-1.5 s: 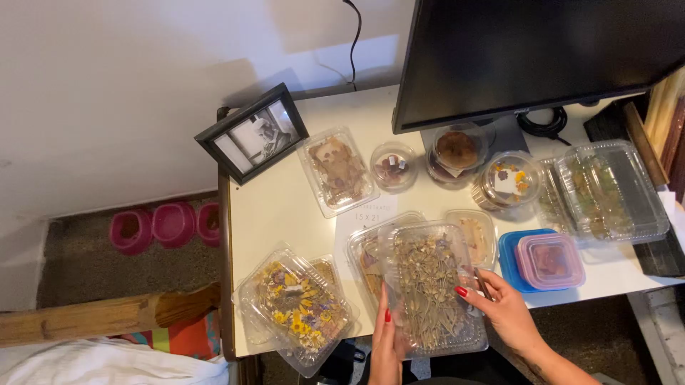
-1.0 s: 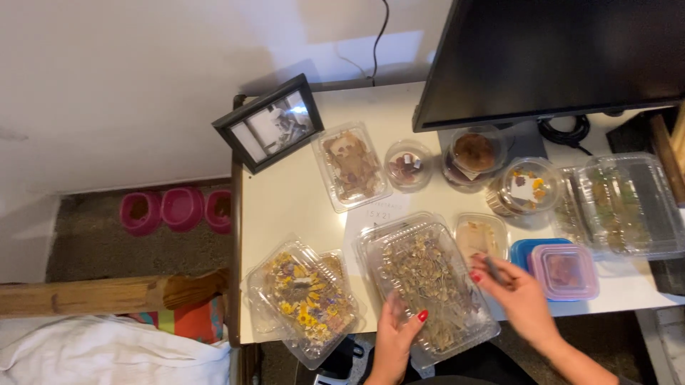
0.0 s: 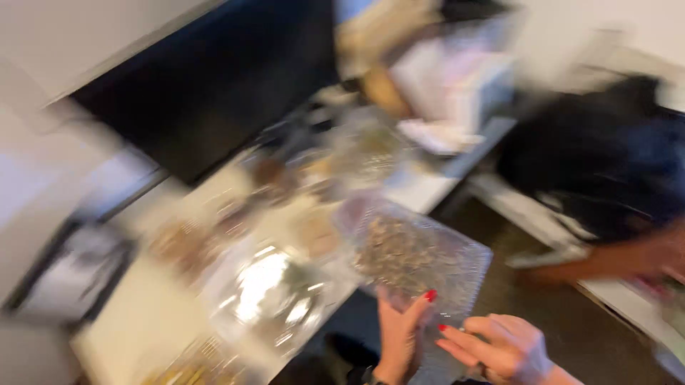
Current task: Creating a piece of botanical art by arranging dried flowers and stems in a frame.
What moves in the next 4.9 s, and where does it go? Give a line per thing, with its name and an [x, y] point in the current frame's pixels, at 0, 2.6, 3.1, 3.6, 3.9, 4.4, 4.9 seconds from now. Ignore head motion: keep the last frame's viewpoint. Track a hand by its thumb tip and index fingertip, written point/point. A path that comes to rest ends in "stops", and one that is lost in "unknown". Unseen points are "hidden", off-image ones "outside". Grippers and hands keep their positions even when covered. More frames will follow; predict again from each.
clear clamshell box of dried green stems: [415, 262] hidden outside outside outside outside outside
right hand: [450, 344]/[453, 332] outside unknown

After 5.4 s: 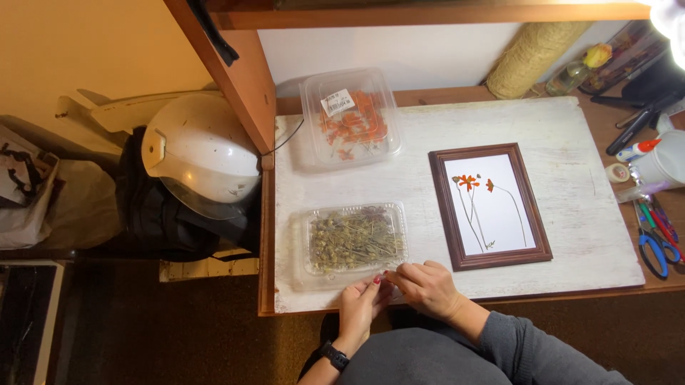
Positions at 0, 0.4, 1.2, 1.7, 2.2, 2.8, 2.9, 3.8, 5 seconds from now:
clear clamshell box of dried green stems: [354, 241] [356, 242] [361, 238] [365, 234] [369, 231] [371, 226] [372, 225] [374, 217] [366, 211]
metal tweezers: [403, 298] [406, 298] [372, 295] [352, 293] hidden hidden hidden hidden hidden
left hand: [376, 280]/[385, 278] [382, 280]/[392, 284] [332, 294]/[339, 285] [337, 283]/[342, 277] [344, 280]/[353, 279] [348, 273]/[358, 269] [349, 271]/[358, 267] [349, 267]/[358, 264] [323, 252]/[330, 252]
right hand: [395, 279]/[387, 272] [400, 279]/[392, 271] [354, 290]/[336, 278] [356, 285]/[348, 277] [359, 280]/[354, 274] [360, 275]/[352, 266] [361, 274]/[352, 264] [360, 269]/[356, 257] [342, 253]/[349, 249]

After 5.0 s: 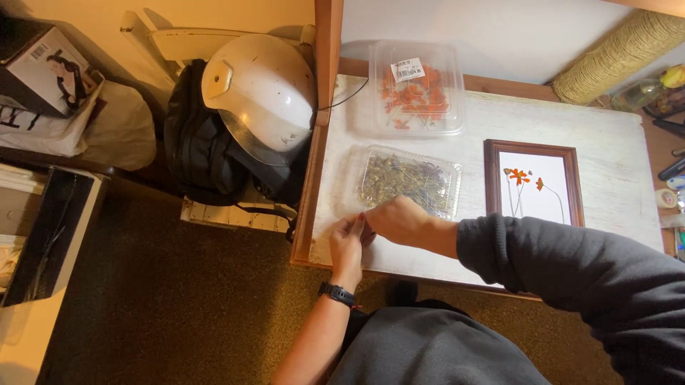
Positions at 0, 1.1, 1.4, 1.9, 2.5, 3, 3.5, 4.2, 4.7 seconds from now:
clear clamshell box of dried green stems: [407, 186] [409, 187] [407, 185] [401, 210] [409, 215] stops
metal tweezers: hidden hidden hidden [406, 134] [461, 79] [543, 154] [606, 210] [496, 196] [458, 178]
left hand: [359, 216]/[365, 217] [368, 214]/[380, 213] [366, 215]/[377, 219] [366, 244]/[378, 245] [612, 261]/[640, 222] [675, 326]/[683, 341] [431, 301]/[436, 301] [389, 271]/[388, 268] [390, 269]/[389, 265]
right hand: [379, 220]/[387, 218] [381, 222]/[382, 216] [384, 222]/[384, 212] [399, 137]/[407, 127] [461, 87]/[464, 82] [579, 112]/[575, 114] [640, 190]/[614, 196] [486, 209]/[485, 194] [450, 193]/[452, 189]

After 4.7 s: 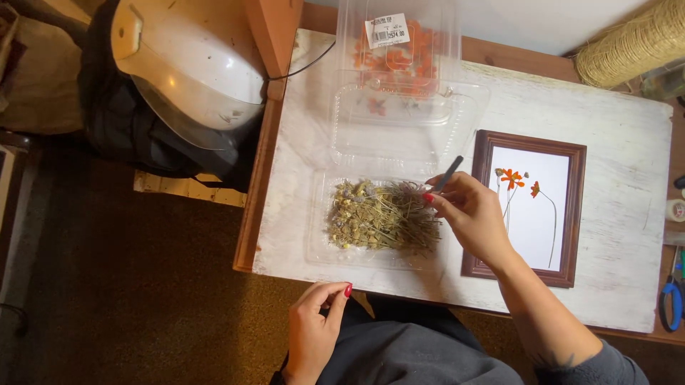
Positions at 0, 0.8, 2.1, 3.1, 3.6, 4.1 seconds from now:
metal tweezers: [443, 180] [453, 226] [390, 239] [473, 225] [493, 235] [502, 249]
dried leafy green sprig: hidden hidden hidden [451, 211] [462, 222] [470, 234]
left hand: [345, 290]/[344, 284] [377, 276]/[375, 259] [368, 274]/[368, 259] [438, 276]/[438, 269] [449, 284]/[450, 282] [460, 279]/[462, 280]
right hand: [431, 199]/[433, 192] [450, 234]/[445, 234] [393, 244]/[396, 234] [459, 238]/[449, 241] [479, 248]/[467, 251] [485, 251]/[473, 255]

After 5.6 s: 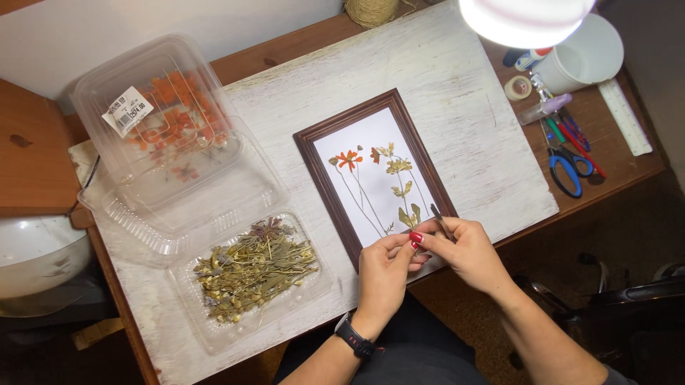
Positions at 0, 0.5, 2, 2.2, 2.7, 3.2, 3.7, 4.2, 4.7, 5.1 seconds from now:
metal tweezers: [442, 222] [455, 184] [439, 197] [429, 203] [447, 149] [421, 132] [414, 135] [409, 139] [432, 129] [489, 118]
dried leafy green sprig: [400, 187] [416, 162] [399, 167] [381, 177] [372, 199] [368, 200] [366, 199] [364, 199] [368, 194] [384, 170]
small orange flower with a long curved stem: [410, 171] [410, 171] [410, 171] [410, 171] [410, 171] [410, 171] [410, 171] [405, 168] [414, 160] [453, 150]
left hand: [413, 240]/[421, 237] [430, 239]/[430, 229] [412, 230]/[410, 221] [405, 233]/[408, 228] [395, 251]/[399, 246] [391, 251]/[395, 245] [391, 250]/[394, 244] [390, 248]/[393, 241] [395, 242]/[398, 237] [412, 213]/[415, 212]
right hand: [421, 238]/[415, 236] [436, 197]/[432, 198] [422, 209]/[417, 208] [412, 216]/[405, 217] [450, 138]/[433, 149] [414, 146]/[419, 140] [407, 150]/[416, 145] [405, 153]/[413, 148] [424, 143]/[432, 138] [475, 134]/[483, 130]

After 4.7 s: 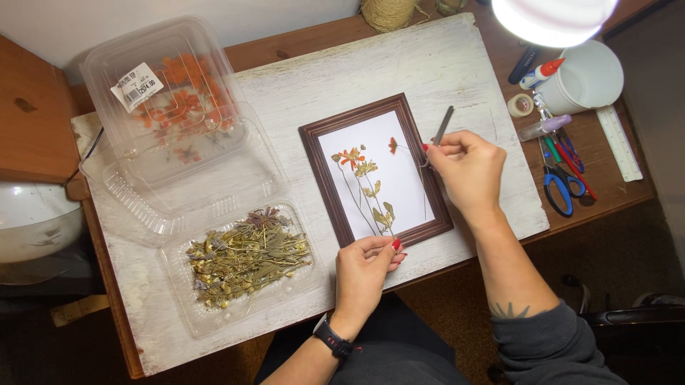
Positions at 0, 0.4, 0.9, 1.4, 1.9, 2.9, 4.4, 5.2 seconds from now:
metal tweezers: [439, 134] [496, 126] [508, 124] [505, 125] [500, 127] [436, 138] [419, 140] [422, 133]
dried leafy green sprig: [371, 191] [388, 170] [394, 161] stops
small orange flower with a long curved stem: [418, 164] [458, 156] [469, 154] [465, 156] [459, 157] [407, 170] [397, 168] [399, 160]
left hand: [393, 242]/[397, 238] [412, 216]/[415, 215] [414, 204]/[414, 207] [416, 212]/[416, 214] [422, 257]/[416, 210] [422, 275]/[409, 240] [424, 267]/[412, 228] [421, 266]/[408, 229]
right hand: [430, 147]/[438, 143] [480, 142]/[489, 138] [492, 140]/[501, 136] [488, 142]/[495, 138] [482, 142]/[488, 140] [426, 151]/[431, 149] [410, 153]/[414, 151] [412, 147]/[416, 143]

